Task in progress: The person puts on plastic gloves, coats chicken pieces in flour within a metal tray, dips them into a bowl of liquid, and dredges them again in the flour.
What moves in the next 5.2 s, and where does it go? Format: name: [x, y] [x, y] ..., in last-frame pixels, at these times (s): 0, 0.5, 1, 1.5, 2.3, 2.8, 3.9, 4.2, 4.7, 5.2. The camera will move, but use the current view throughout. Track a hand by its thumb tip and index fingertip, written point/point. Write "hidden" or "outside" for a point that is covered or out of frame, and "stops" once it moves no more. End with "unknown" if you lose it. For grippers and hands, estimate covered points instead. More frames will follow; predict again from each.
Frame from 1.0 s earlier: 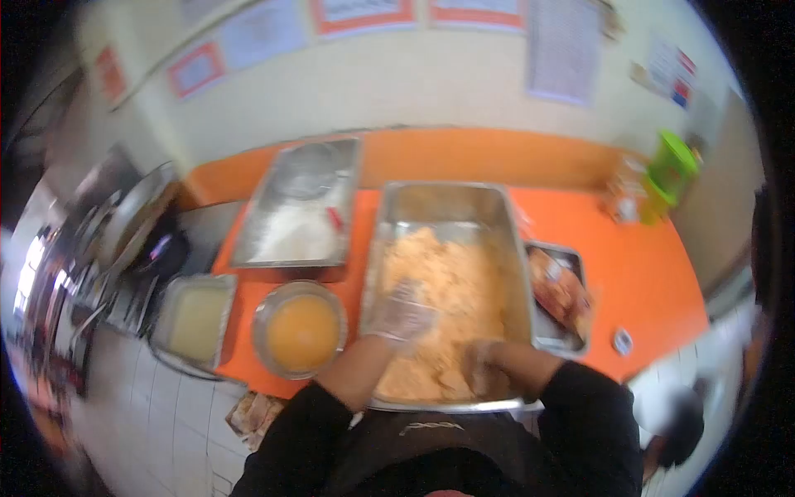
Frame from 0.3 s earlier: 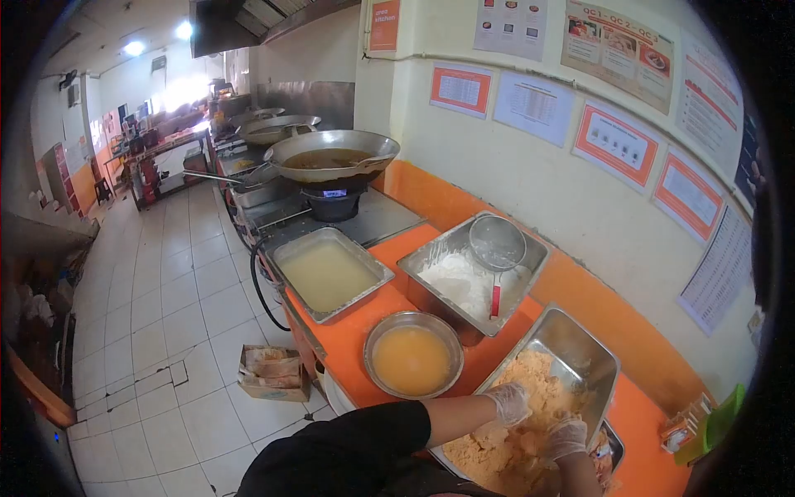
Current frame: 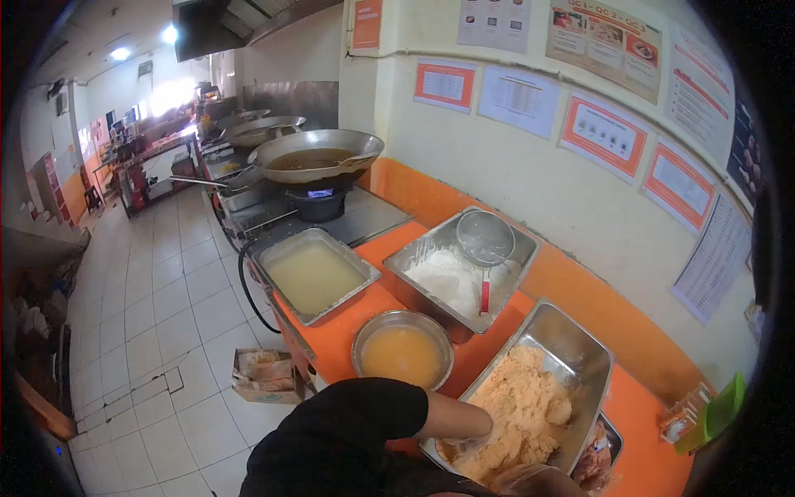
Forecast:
chicken pieces in orange flour: [512, 435] [527, 431] [584, 394] [559, 390] [568, 364] [567, 361] [610, 424] stops
clear plastic glove: hidden hidden hidden hidden hidden hidden [543, 469] [540, 494] [545, 479] [534, 464]
left hand: [483, 456]/[481, 447] [479, 460]/[482, 451] [525, 406]/[527, 397] [521, 387]/[520, 376] [534, 355]/[529, 352] [535, 352]/[531, 347] [527, 414]/[537, 407] [517, 417]/[527, 404] [534, 450]/[555, 421] [527, 420]/[540, 411]
right hand: [514, 478]/[513, 477] [473, 470]/[468, 468] [544, 417]/[542, 410] [535, 381]/[532, 374] [539, 355]/[540, 350] [534, 377]/[537, 376] [519, 463]/[529, 455] [519, 489]/[518, 484] [527, 471]/[530, 466] [518, 483]/[526, 462]

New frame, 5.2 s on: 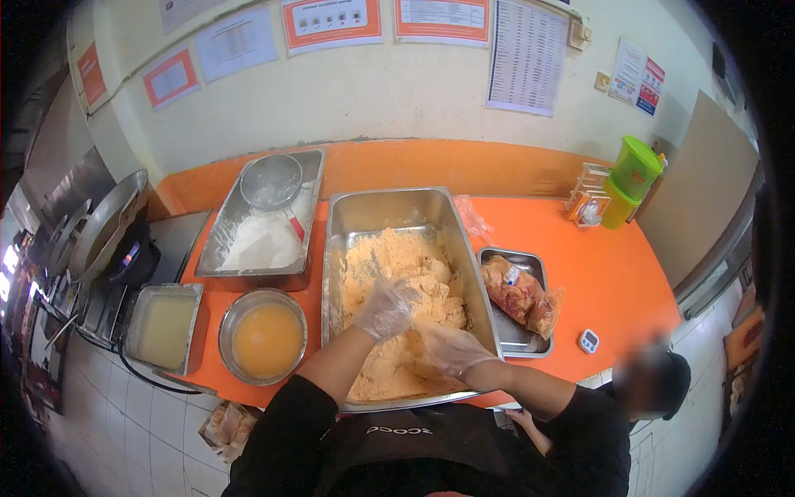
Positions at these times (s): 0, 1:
clear plastic glove: [441, 348] [435, 366]
left hand: [403, 312]/[411, 296] [378, 352]/[386, 310]
right hand: [441, 374]/[432, 352] [395, 317]/[386, 311]

